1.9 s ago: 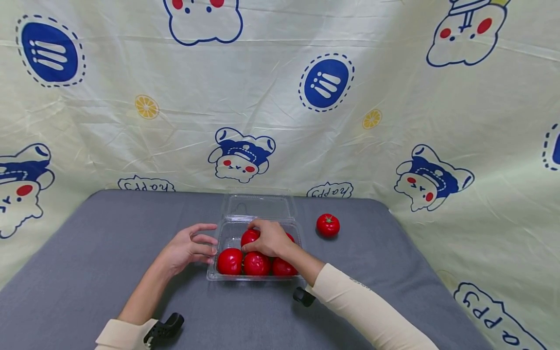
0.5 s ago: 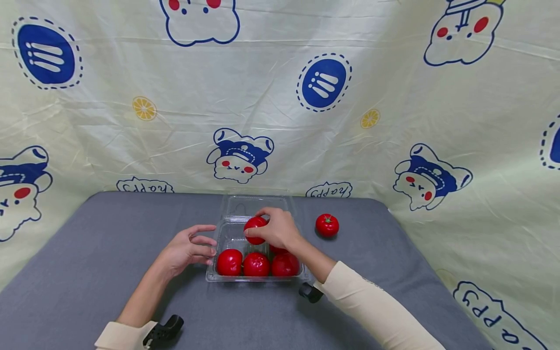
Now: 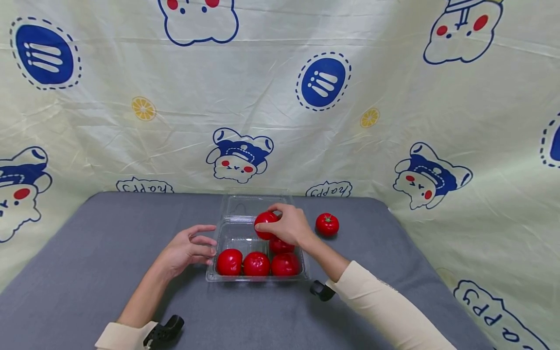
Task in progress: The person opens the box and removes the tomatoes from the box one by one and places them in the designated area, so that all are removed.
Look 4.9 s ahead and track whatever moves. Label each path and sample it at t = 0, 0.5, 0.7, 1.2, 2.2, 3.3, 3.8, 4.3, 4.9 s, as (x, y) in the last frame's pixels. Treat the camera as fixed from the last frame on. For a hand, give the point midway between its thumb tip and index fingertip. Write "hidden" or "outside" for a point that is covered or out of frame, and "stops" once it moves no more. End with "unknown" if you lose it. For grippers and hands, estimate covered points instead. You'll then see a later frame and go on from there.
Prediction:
red tomato: (267, 226) (276, 223) (278, 224) (282, 224) (283, 222) (290, 221) (294, 219) (303, 222) (312, 219)
right hand: (273, 219) (282, 220) (284, 221) (288, 219) (290, 219) (300, 218) (304, 216) (314, 218) (320, 216)

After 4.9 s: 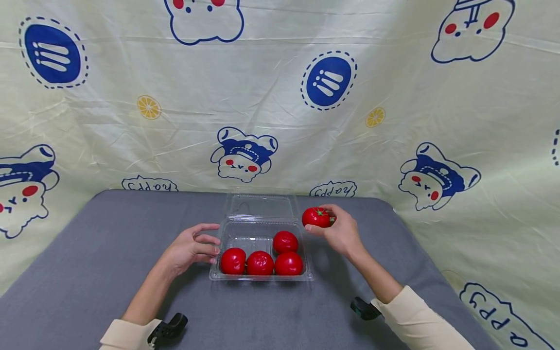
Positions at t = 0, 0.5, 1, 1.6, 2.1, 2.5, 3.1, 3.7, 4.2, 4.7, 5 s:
red tomato: (316, 219) (330, 216) (344, 212) (354, 211) (358, 214) (358, 218) (357, 225) stops
right hand: (324, 216) (338, 212) (352, 209) (361, 207) (367, 211) (366, 215) (365, 222) stops

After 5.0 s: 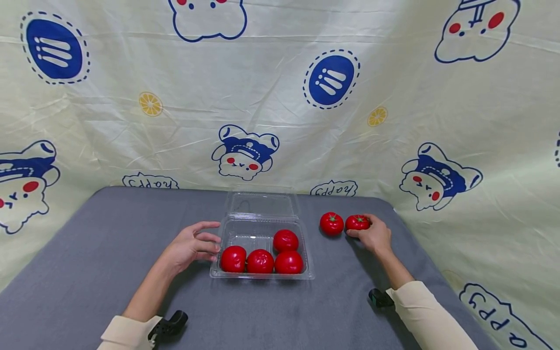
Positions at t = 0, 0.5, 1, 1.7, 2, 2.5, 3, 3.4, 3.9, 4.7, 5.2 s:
right hand: (365, 222) (366, 222) (365, 214) (340, 212) (328, 215) (310, 218) (297, 223) (294, 229) (291, 234) stops

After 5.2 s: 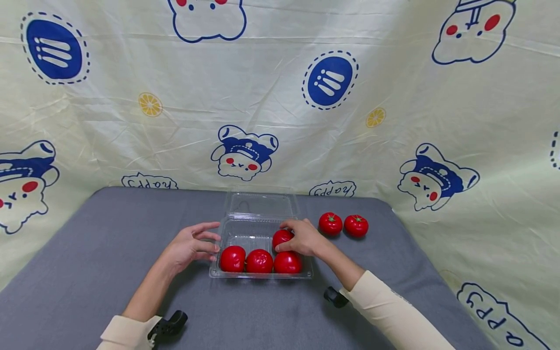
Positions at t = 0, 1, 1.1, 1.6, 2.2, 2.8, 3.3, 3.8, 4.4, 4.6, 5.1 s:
red tomato: (283, 240) (283, 240) (284, 241) (283, 240) (282, 239) (281, 230) stops
right hand: (289, 237) (287, 239) (287, 239) (287, 239) (286, 234) (288, 223) (292, 221) stops

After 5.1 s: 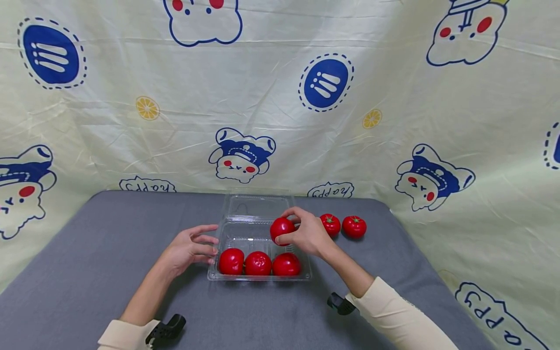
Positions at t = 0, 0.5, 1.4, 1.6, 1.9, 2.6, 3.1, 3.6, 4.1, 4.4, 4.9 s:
red tomato: (283, 231) (282, 231) (283, 231) (284, 232) (284, 230) (285, 229) (283, 228) (287, 227) (293, 225) (299, 225) (312, 227)
right hand: (290, 226) (288, 225) (291, 227) (290, 226) (292, 228) (293, 228) (291, 225) (295, 224) (300, 222) (305, 223) (318, 224)

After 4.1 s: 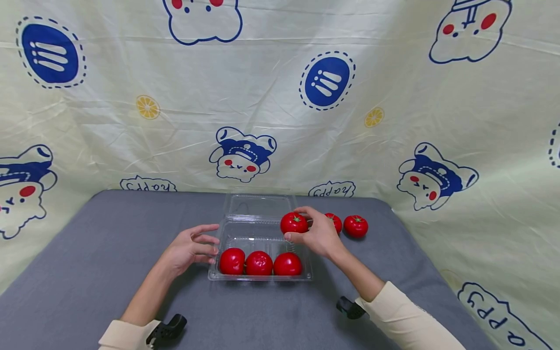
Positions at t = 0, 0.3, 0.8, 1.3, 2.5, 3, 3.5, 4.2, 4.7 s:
red tomato: (294, 225) (300, 224) (313, 227) (323, 231) (333, 242) stops
right hand: (301, 222) (306, 222) (319, 224) (330, 228) (339, 239) (340, 241) stops

